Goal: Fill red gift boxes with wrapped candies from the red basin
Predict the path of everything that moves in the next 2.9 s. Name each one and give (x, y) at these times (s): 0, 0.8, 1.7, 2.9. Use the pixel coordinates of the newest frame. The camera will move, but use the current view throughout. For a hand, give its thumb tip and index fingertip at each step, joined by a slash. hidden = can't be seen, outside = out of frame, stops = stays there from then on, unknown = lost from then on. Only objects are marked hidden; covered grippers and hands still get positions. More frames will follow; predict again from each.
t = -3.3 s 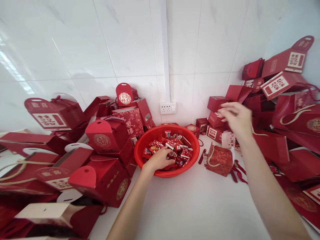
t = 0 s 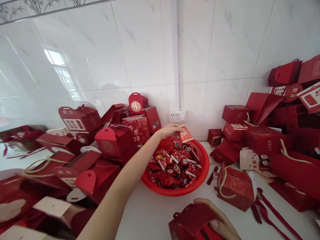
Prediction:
red gift box with gold emblem and ribbon: (195, 223) (209, 221) (178, 230) outside
red wrapped candy packet: (186, 135) (158, 162) hidden hidden
left hand: (187, 130)/(184, 132) (166, 164)/(163, 156) (176, 239)/(176, 208) outside/(156, 204)
right hand: (211, 217)/(194, 202) (217, 203)/(211, 201) (183, 219)/(185, 208) outside/(179, 239)

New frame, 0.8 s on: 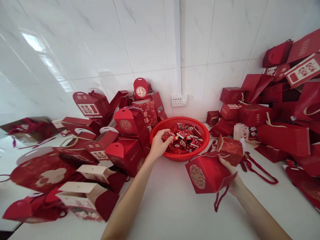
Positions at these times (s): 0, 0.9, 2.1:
red gift box with gold emblem and ribbon: (209, 173) (186, 177) (176, 191)
left hand: (174, 136)/(171, 132) (188, 179)/(186, 164) (158, 199)/(170, 164)
right hand: (216, 155)/(211, 157) (192, 168)/(192, 163) (192, 191)/(190, 180)

